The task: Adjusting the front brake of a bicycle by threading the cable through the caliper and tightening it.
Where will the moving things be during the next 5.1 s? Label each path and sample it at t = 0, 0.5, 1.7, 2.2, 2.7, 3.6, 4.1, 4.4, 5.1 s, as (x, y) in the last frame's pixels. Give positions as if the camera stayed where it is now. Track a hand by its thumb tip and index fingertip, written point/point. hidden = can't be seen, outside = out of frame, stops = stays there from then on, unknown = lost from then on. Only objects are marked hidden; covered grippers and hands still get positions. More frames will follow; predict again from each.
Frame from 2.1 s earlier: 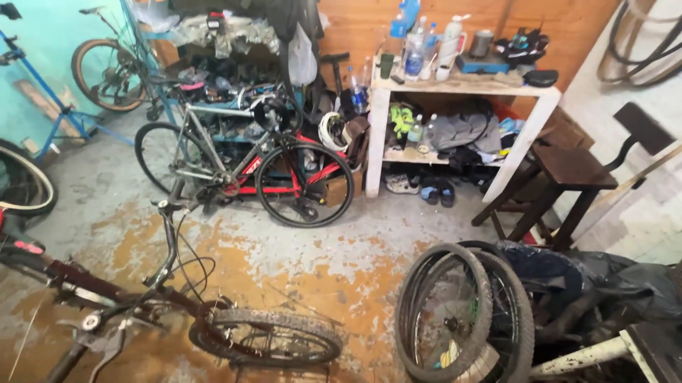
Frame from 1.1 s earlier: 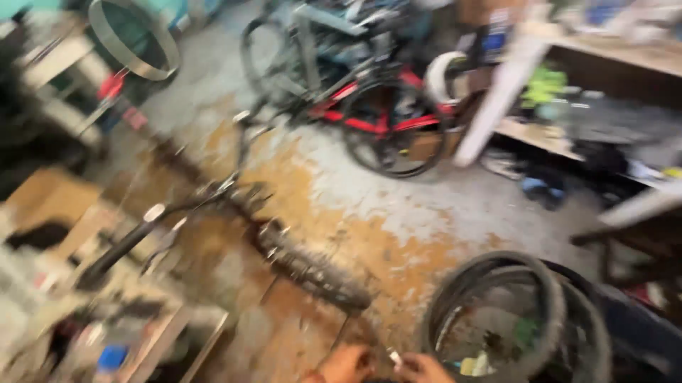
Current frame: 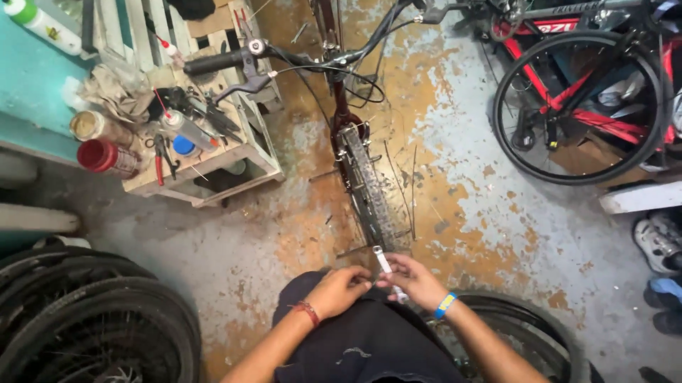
small silver wrench: (388, 272) (396, 281) (440, 233) (459, 226) (491, 197) (458, 127) (398, 117) (380, 119) (371, 121)
left hand: (368, 286)/(369, 279) (365, 294)/(369, 286) (426, 242)/(427, 240) (472, 206)/(475, 225) (479, 197)/(481, 206) (452, 151)/(448, 155) (385, 134)/(371, 145) (374, 134)/(362, 141) (373, 143)/(367, 140)
right hand: (386, 277)/(381, 259) (395, 279)/(387, 266) (446, 245)/(437, 236) (466, 231)/(464, 235) (496, 194)/(486, 204) (467, 126)/(462, 133) (396, 121)/(394, 122) (375, 123)/(371, 119) (370, 126)/(365, 122)

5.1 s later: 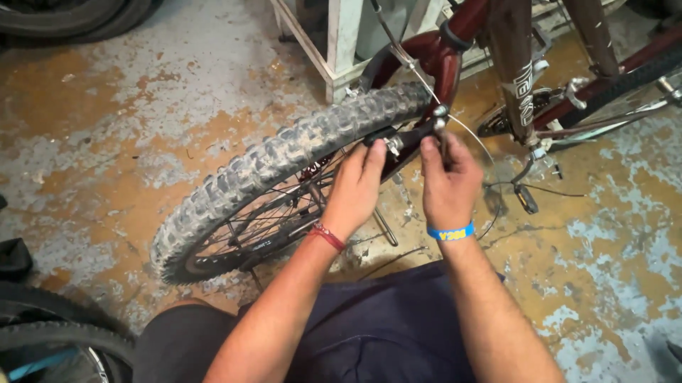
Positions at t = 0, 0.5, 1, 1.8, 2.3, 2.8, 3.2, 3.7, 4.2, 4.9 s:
small silver wrench: (442, 144) (416, 159) (417, 157) (419, 153) (418, 149) (412, 159) (399, 155) (403, 155) (410, 150) (405, 166)
left hand: (381, 149)/(391, 148) (394, 169)/(384, 142) (425, 146)/(409, 128) (381, 159)/(367, 149) (375, 138)/(386, 155) (372, 144)/(382, 158) (389, 136)/(389, 151) (391, 137)/(392, 152) (390, 138)/(389, 151) (392, 140)/(387, 161)
right hand: (429, 143)/(439, 130) (414, 167)/(412, 191) (415, 165)/(417, 185) (421, 161)/(415, 157) (423, 154)/(419, 156) (416, 167)/(413, 161) (403, 164)/(400, 160) (407, 164)/(403, 154) (417, 157)/(413, 164) (408, 172)/(407, 159)

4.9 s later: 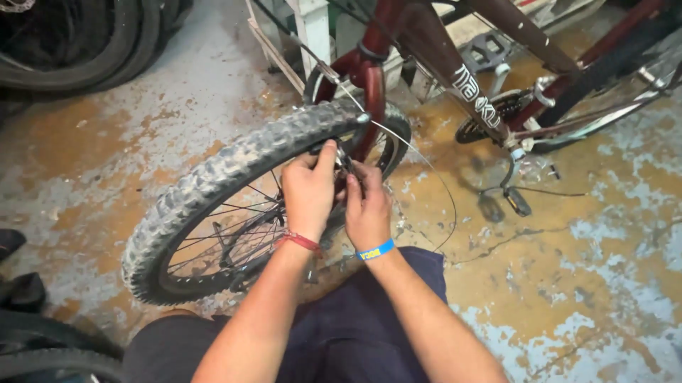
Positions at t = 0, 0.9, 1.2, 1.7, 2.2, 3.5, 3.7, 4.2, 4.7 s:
small silver wrench: (350, 169) (364, 152) (350, 167) (354, 163) (356, 164) (358, 161) (358, 155) (351, 162) (353, 161)
left hand: (334, 145)/(336, 166) (331, 144)/(336, 169) (331, 146)/(333, 167) (331, 144)/(332, 164) (323, 147)/(323, 163) (333, 144)/(337, 160) (333, 145)/(338, 161) (328, 141)/(338, 151) (333, 144)/(341, 163)
right hand: (352, 174)/(352, 162) (367, 165)/(366, 156) (354, 176)/(353, 166) (355, 177)/(359, 163) (359, 175)/(361, 165) (360, 168)/(358, 163) (362, 161)/(361, 159) (358, 172)/(355, 166) (357, 170)/(349, 157)

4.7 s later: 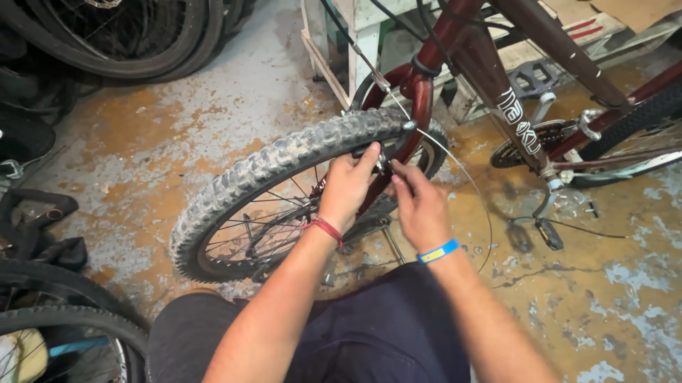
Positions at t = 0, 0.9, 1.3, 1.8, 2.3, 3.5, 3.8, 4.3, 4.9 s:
small silver wrench: (392, 168) (399, 163) (392, 177) (393, 172) (390, 171) (392, 168) (393, 163) (392, 164) (404, 178)
left hand: (374, 151)/(379, 170) (373, 150)/(377, 173) (375, 148)/(373, 168) (379, 141)/(382, 165) (381, 147)/(388, 158) (367, 155)/(374, 173) (366, 152)/(368, 177) (366, 151)/(364, 177) (355, 165)/(366, 167)
right hand: (395, 177)/(389, 164) (405, 174)/(404, 169) (396, 188)/(395, 176) (393, 181)/(394, 165) (390, 180)/(388, 172) (388, 187)/(397, 188) (401, 194)/(404, 185) (405, 194)/(405, 183) (385, 190)/(394, 189)

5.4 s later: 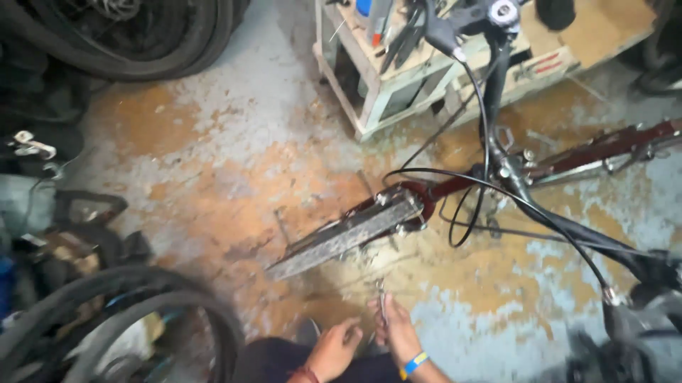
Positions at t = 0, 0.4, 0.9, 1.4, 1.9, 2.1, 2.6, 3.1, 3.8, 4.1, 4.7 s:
small silver wrench: (383, 303) (294, 270) (268, 225) (274, 84) (310, 128) (322, 136) (391, 175) (389, 178) (386, 180) stops
left hand: (361, 326)/(363, 316) (236, 297)/(246, 284) (203, 214)/(220, 210) (267, 67)/(266, 87) (302, 120)/(297, 124) (322, 127)/(315, 139) (386, 170)/(396, 181) (383, 180)/(393, 193) (379, 177)/(389, 189) stops
right hand: (389, 291)/(369, 303) (297, 260)/(284, 271) (276, 209)/(264, 211) (258, 97)/(278, 92) (281, 105)/(302, 132) (283, 129)/(292, 139) (350, 183)/(350, 186) (383, 209)/(385, 210) (383, 205)/(385, 207) (386, 202)/(388, 202) (385, 208)/(387, 211)

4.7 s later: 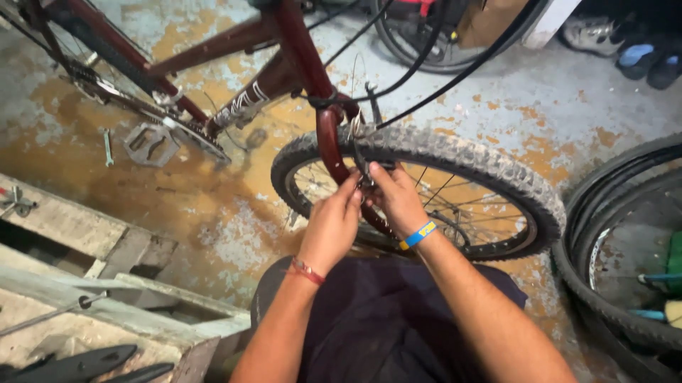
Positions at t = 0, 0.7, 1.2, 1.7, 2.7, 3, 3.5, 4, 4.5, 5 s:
left hand: (356, 194)/(360, 176) (353, 187)/(357, 176) (349, 201)/(357, 177) (344, 204)/(348, 178) (358, 203)/(354, 179) (355, 193)/(357, 181) stops

